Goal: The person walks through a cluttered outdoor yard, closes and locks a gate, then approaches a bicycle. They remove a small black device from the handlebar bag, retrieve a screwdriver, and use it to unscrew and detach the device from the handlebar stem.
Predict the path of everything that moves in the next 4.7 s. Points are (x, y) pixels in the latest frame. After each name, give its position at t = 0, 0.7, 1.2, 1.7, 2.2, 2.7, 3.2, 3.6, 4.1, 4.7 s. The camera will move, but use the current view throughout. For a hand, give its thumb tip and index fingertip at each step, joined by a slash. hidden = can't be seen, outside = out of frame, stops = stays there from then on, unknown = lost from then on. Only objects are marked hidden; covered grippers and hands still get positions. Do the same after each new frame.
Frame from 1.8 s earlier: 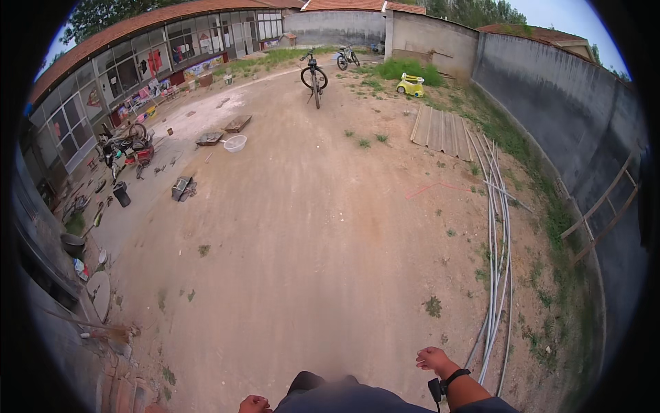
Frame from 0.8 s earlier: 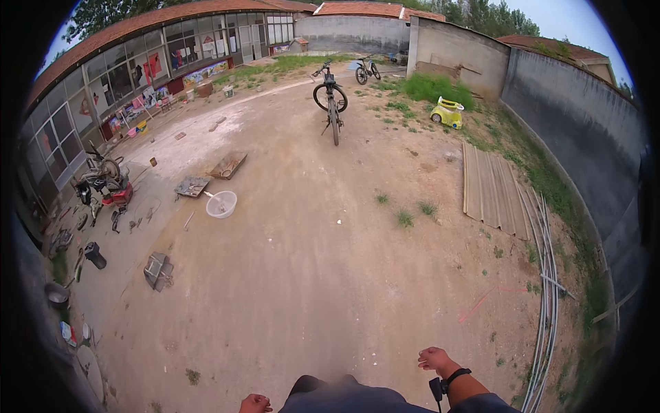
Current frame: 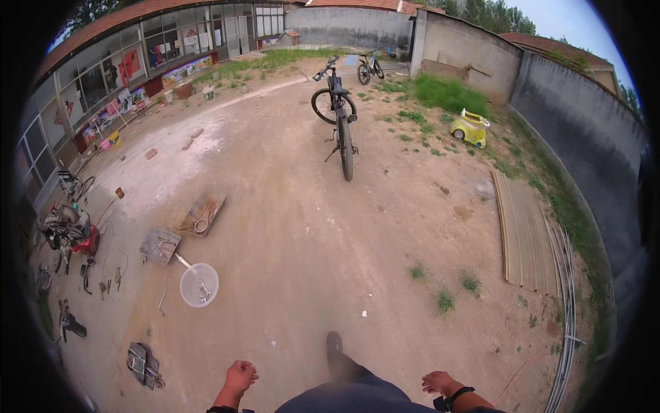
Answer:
left hand: (253, 369)/(251, 368) (247, 230)/(246, 234) (256, 159)/(254, 162) (273, 120)/(270, 123) (319, 87)/(317, 81) (307, 83)/(310, 78) stops
right hand: (423, 379)/(422, 382) (364, 221)/(365, 228) (341, 163)/(342, 168) (329, 97)/(331, 99) (329, 81)/(330, 82) (325, 85)/(327, 87) (328, 84)/(329, 84) (332, 87)/(331, 86) (331, 99)/(331, 99) (324, 92)/(324, 92)

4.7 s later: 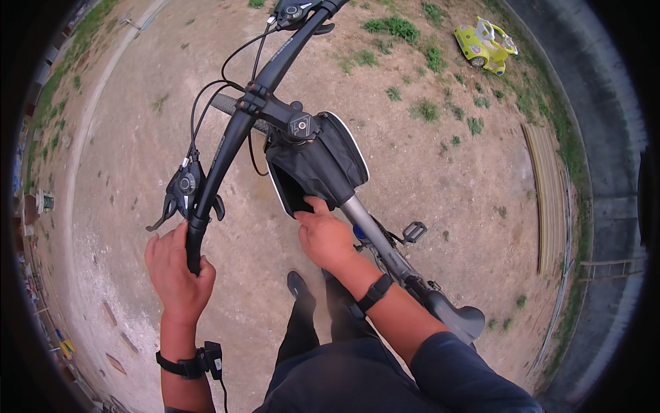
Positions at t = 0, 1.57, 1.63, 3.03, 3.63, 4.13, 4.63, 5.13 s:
black and grey mountain bike: (353, 210) (354, 203) (354, 203) (350, 203) (347, 198) (343, 199) (351, 202) (351, 199)
black cylindrical flashlight: hidden (353, 228) (355, 229) (395, 236) (404, 249) (304, 180) (290, 175) hidden
left hand: (194, 260)/(183, 221) (205, 261)/(191, 223) (204, 261)/(191, 222) (207, 263)/(190, 226) (247, 267)/(224, 232) (254, 271)/(227, 235) (255, 275)/(228, 241) (257, 277)/(230, 242)
right hand: (303, 227)/(297, 217) (364, 236)/(354, 225) (367, 240)/(355, 226) (392, 255)/(384, 229) (391, 271)/(393, 238) (306, 203)/(314, 178) (291, 186)/(298, 168) (323, 234)/(322, 208)

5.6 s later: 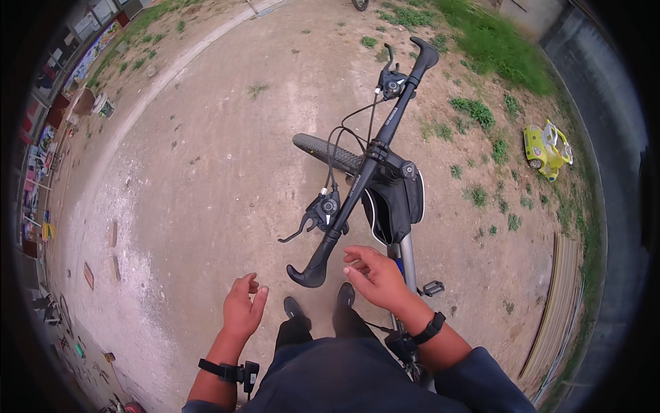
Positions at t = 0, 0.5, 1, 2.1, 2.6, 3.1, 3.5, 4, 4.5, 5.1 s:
left hand: (268, 292)/(255, 277) (218, 355)/(215, 352) (173, 356)/(177, 359) (100, 344)/(105, 349) (97, 347)/(102, 351) (76, 349)/(80, 352) (69, 350)/(74, 356) unknown
right hand: (348, 271)/(349, 250) (243, 275)/(239, 264) (200, 239)/(206, 236) (89, 263)/(92, 262) (67, 285)/(69, 284) (66, 291)/(68, 290) (55, 302)/(56, 301) (56, 296)/(56, 295) (51, 304)/(52, 303) (60, 326)/(61, 325)

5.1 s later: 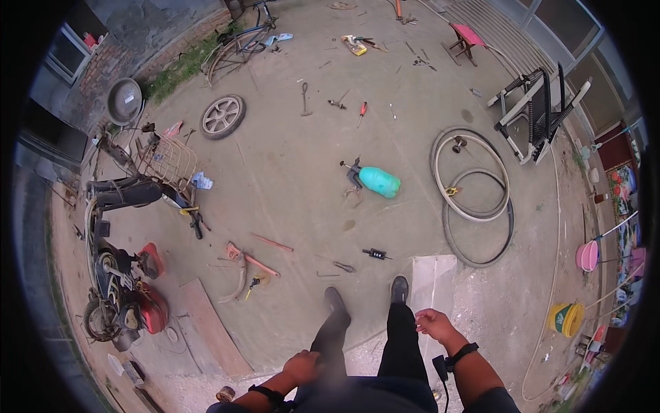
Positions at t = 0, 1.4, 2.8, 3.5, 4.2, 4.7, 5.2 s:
black folding multi-tool: (376, 254) (370, 249) hidden hidden outside outside hidden
left hand: (322, 365)/(317, 354) (331, 348)/(323, 334) unknown
right hand: (417, 318)/(415, 317) (376, 261)/(378, 269) unknown

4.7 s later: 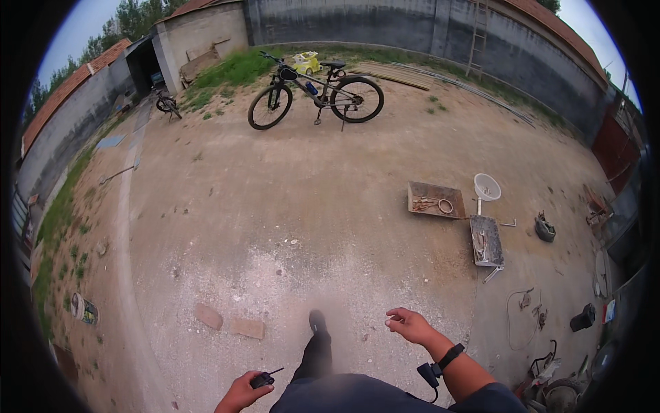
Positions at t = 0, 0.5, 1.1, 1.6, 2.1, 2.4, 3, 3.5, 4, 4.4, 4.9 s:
black and grey mountain bike: (315, 94) (315, 94) (315, 94) (315, 94) (315, 94) (315, 94) (308, 93) (308, 90) (307, 87) (306, 84) (304, 80)
black folding multi-tool: (262, 380) (319, 163) (319, 79) (311, 59) (298, 50) (294, 52) (290, 55) stops
left hand: (272, 387)/(263, 376) (319, 159)/(322, 153) (312, 76)/(316, 75) (303, 59)/(303, 60) (295, 51)/(295, 53) (289, 54)/(288, 55) (282, 60)/(279, 62) stops
right hand: (388, 324)/(389, 317) (337, 172)/(330, 173) (322, 81)/(315, 87) (313, 61)/(312, 58) (298, 50)/(297, 50) (295, 53)/(294, 52) (290, 56)/(290, 53) stops

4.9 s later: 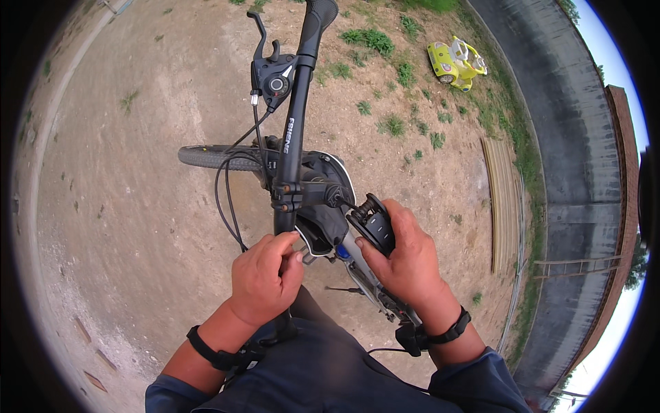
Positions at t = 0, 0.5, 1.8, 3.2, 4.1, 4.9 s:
black and grey mountain bike: (345, 246) (347, 243) (352, 241) (414, 252) stops
black folding multi-tool: (373, 224) (379, 204) (368, 222) (372, 180) (329, 175) (315, 230)
left hand: (295, 256)/(294, 234) (297, 256)/(296, 234) (292, 249)/(294, 231) (364, 193)/(357, 154) (328, 147)/(297, 108) (293, 251)/(285, 237)
right hand: (362, 245)/(383, 203) (393, 213)/(377, 184) (355, 236)/(379, 205) (371, 187)/(359, 168) (347, 182)/(333, 149) (326, 210)/(352, 186)

